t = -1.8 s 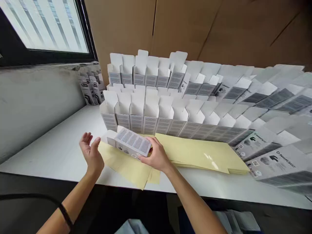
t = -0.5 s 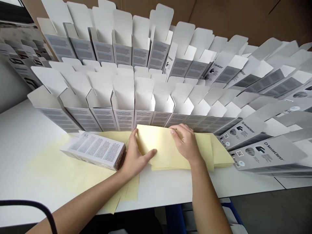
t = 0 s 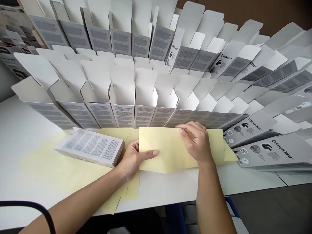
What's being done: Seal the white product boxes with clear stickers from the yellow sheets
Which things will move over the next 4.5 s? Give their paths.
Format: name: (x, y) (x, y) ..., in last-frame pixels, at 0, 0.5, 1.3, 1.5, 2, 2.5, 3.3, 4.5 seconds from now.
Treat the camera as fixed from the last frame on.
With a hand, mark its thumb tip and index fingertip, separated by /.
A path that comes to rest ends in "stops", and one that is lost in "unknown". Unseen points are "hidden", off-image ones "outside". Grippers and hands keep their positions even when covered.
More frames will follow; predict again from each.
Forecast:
white product box: (91, 148) (91, 148) (91, 148) (91, 148) (91, 148) (91, 148) (86, 148) (84, 150)
clear sticker: hidden hidden (156, 145) (157, 145) (160, 139) (167, 132) (152, 136) (110, 156)
left hand: (160, 151)/(159, 143) (158, 149)/(153, 139) (158, 149)/(151, 141) (158, 148)/(151, 140) (156, 146)/(149, 134) (152, 149)/(134, 124) (115, 159)/(113, 140) (106, 163)/(106, 147)
right hand: (181, 128)/(176, 131) (161, 147)/(157, 144) (160, 146)/(156, 151) (161, 144)/(157, 149) (164, 139)/(161, 144) (170, 131)/(168, 135) (154, 137)/(153, 142) (111, 158)/(111, 162)

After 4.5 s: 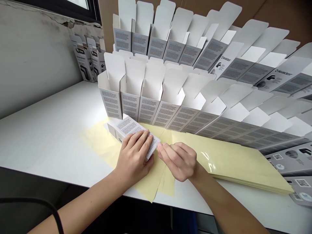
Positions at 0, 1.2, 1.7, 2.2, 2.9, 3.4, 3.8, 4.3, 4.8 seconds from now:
clear sticker: (158, 146) (154, 152) (154, 147) (151, 153) hidden hidden hidden hidden hidden
right hand: (159, 147)/(158, 151) (155, 155)/(155, 157) (157, 156)/(154, 147) (155, 166)/(149, 155) (154, 144)/(149, 133) (151, 155)/(149, 132) (152, 150)/(150, 131) (153, 151)/(150, 131) (157, 142)/(149, 133)

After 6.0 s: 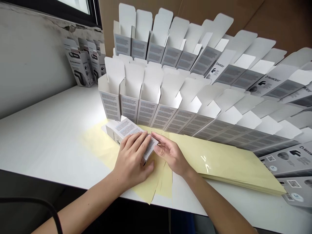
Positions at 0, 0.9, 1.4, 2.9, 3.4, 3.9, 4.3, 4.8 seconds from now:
white product box: (131, 136) (151, 127) (187, 55) (207, 60) (205, 58) (210, 57) (210, 58) (213, 55)
left hand: (149, 158)/(154, 137) (140, 142)/(111, 116) (232, 62)/(201, 49) unknown
right hand: (154, 146)/(150, 131) (161, 158)/(188, 128) (235, 76)/(236, 55) (219, 79)/(215, 74) (218, 77)/(216, 72) (225, 74)/(232, 58) (226, 72)/(230, 51) (227, 65)/(231, 48)

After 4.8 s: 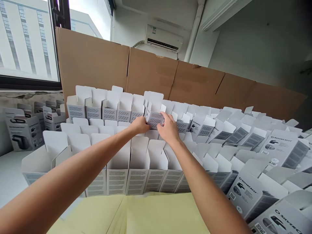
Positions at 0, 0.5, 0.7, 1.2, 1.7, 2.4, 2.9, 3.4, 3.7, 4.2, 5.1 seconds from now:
white product box: (24, 131) (24, 131) (24, 131) (24, 131) (24, 131) (16, 132) outside outside outside (50, 202) (59, 231)
right hand: (160, 124)/(159, 113) (158, 135)/(155, 126) (129, 160)/(121, 160) outside outside (1, 124)/outside outside outside outside outside/(70, 204) (145, 196)/(145, 206)

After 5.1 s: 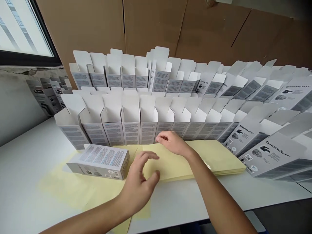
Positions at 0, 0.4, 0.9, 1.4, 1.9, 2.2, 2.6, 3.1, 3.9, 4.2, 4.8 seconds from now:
yellow sticker sheet: (188, 159) (180, 160) (179, 161) (177, 162) (178, 163) (175, 168) (170, 173) (167, 173) (163, 173) stops
left hand: (157, 168)/(156, 157) (154, 149)/(142, 140) (151, 151)/(140, 140) (151, 153)/(145, 143) (152, 156)/(145, 139) (155, 155)/(156, 148) (156, 152)/(153, 156) (154, 154)/(153, 157) (154, 153)/(153, 160) (153, 152)/(153, 160) (155, 152)/(156, 155)
right hand: (156, 138)/(156, 145) (161, 141)/(158, 145) (159, 138)/(160, 145) (160, 136)/(163, 144) (164, 138)/(161, 140) (161, 141)/(157, 142) (159, 142)/(156, 143) (157, 148)/(160, 149) (156, 156)/(161, 156) (156, 155)/(161, 156) (158, 150)/(162, 154)

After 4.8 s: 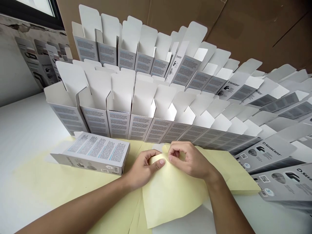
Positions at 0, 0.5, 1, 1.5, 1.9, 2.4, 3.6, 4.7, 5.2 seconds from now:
white product box: (94, 154) (94, 154) (94, 154) (94, 154) (94, 154) (94, 153) (89, 162) stops
yellow sticker sheet: (176, 189) (177, 185) (176, 185) (178, 181) (180, 187) stops
clear sticker: (168, 156) (164, 159) (168, 155) (177, 149) (178, 141) (160, 151) (111, 183) (103, 183) (93, 189)
left hand: (169, 160)/(165, 162) (165, 157)/(166, 153) (164, 157)/(165, 152) (162, 157)/(162, 150) (166, 171)/(174, 163) (116, 174)/(121, 151) (97, 185)/(103, 169) (100, 185)/(102, 169) (101, 185)/(102, 170)
right hand: (170, 157)/(175, 163) (167, 161)/(174, 161) (171, 158)/(175, 162) (180, 151)/(182, 156) (181, 141)/(183, 147) (165, 150)/(166, 158) (112, 187)/(111, 188) (108, 194)/(100, 189) (100, 212)/(91, 191)

